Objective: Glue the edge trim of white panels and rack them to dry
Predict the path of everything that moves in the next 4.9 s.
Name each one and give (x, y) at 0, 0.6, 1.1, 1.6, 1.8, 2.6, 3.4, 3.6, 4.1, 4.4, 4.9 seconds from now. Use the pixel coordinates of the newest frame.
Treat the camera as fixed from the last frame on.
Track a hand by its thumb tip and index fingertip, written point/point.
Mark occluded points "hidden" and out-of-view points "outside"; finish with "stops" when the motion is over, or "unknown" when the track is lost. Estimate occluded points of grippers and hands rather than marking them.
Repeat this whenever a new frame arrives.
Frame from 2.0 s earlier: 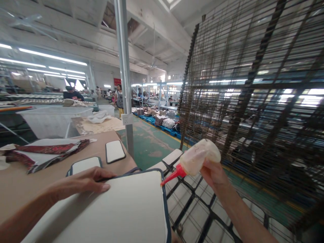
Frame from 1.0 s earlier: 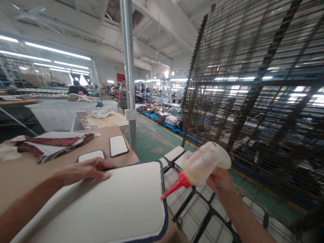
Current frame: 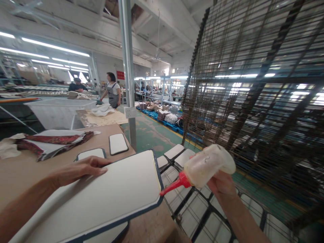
glue bottle with red nozzle: (204, 168) (202, 167) (198, 164) (190, 162) (187, 162) (178, 173) (172, 189) (171, 193) (178, 173) (174, 156) (184, 153)
long white panel with dark trim: (104, 197) (107, 189) (116, 185) (124, 183) (125, 184) (121, 193) (119, 193) (118, 191) (120, 185) (131, 188) (142, 181)
left hand: (111, 171)/(121, 169) (112, 171)/(122, 168) (115, 171)/(123, 169) (116, 175)/(124, 171) (118, 175)/(125, 172) (120, 171)/(124, 175) (122, 165)/(123, 170) (120, 164)/(122, 168) (119, 164)/(120, 167) (129, 170)/(132, 172) (129, 181)/(137, 166)
right hand: (213, 168)/(202, 144) (211, 168)/(210, 151) (204, 165)/(207, 156) (196, 163)/(201, 154) (192, 162)/(196, 155) (183, 172)/(186, 162) (178, 187)/(181, 175) (177, 193)/(180, 176) (181, 176)/(181, 165) (177, 155)/(185, 148) (188, 154)/(194, 146)

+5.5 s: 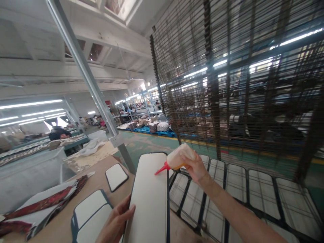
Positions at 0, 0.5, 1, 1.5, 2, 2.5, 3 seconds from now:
glue bottle with red nozzle: (178, 157) (190, 184) (207, 157) (195, 175) (178, 161) (175, 154) (178, 159)
long white panel with dark trim: (150, 200) (159, 194) (178, 198) (167, 191) (158, 184) (153, 184) (155, 187)
left hand: (139, 206)/(142, 190) (149, 193)/(149, 182) (169, 200)/(167, 186) (159, 188)/(160, 180) (150, 182)/(153, 173) (147, 180)/(151, 172) (147, 182)/(150, 173)
right hand: (182, 156)/(184, 150) (197, 185)/(192, 170) (211, 153)/(212, 148) (197, 173)/(199, 162) (178, 161)/(182, 152) (176, 156)/(181, 149) (180, 159)/(183, 152)

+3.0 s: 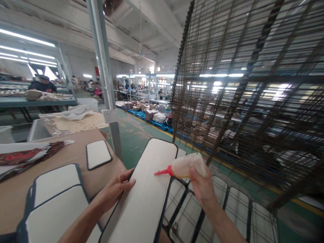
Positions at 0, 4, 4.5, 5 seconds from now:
glue bottle with red nozzle: (186, 166) hidden hidden (236, 200)
long white panel with dark trim: (146, 190) (186, 170) (187, 168) (188, 166)
left hand: (138, 182)/(143, 170) (181, 173)/(180, 174) unknown

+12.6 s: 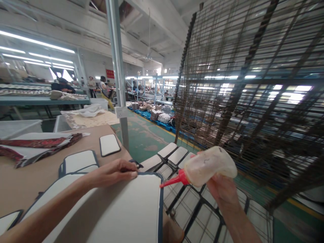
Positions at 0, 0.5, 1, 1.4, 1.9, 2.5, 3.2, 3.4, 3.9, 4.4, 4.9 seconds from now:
glue bottle with red nozzle: (205, 167) (204, 170) (206, 175) (207, 181) (207, 182) (210, 181) (206, 171) (203, 168) (195, 161) (190, 164) (190, 166)
long white panel with dark trim: (109, 213) (107, 215) (100, 219) (98, 218) (93, 219) (105, 205) (124, 190) (131, 186) (136, 186) (132, 191) (132, 190)
left hand: (140, 175)/(135, 185) (140, 174)/(133, 186) (140, 173)/(131, 183) (137, 173)/(132, 183) (135, 170)/(130, 181) (129, 165)/(125, 173) (131, 162)/(131, 168) (131, 161)/(132, 167) (130, 165)/(132, 171) (128, 168)/(132, 170) (136, 166)/(137, 167)
right hand: (215, 170)/(209, 147) (214, 173)/(206, 149) (215, 178)/(204, 152) (219, 184)/(208, 159) (219, 186)/(211, 161) (218, 185)/(219, 164) (212, 174)/(218, 158) (211, 171)/(217, 157) (203, 162)/(206, 149) (197, 163)/(199, 152) (197, 167)/(199, 152)

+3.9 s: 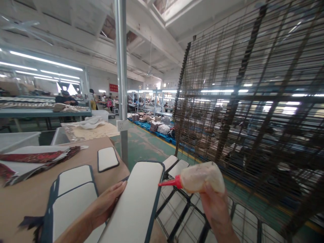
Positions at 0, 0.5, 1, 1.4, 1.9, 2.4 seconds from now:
glue bottle with red nozzle: (198, 178) (193, 182) (193, 184) (196, 187) (206, 193) (218, 201)
long white panel with dark trim: (135, 208) (131, 215) (131, 213) (134, 214) (141, 207) hidden
left hand: (130, 184)/(132, 189) (128, 187)/(132, 188) (136, 184)/(137, 185) (138, 177)/(140, 180) (147, 170)/(149, 171) unknown
right hand: (206, 180)/(208, 166) (200, 181)/(201, 169) (200, 186)/(202, 168) (204, 189)/(204, 173) (215, 196)/(212, 175) (229, 203)/(218, 178)

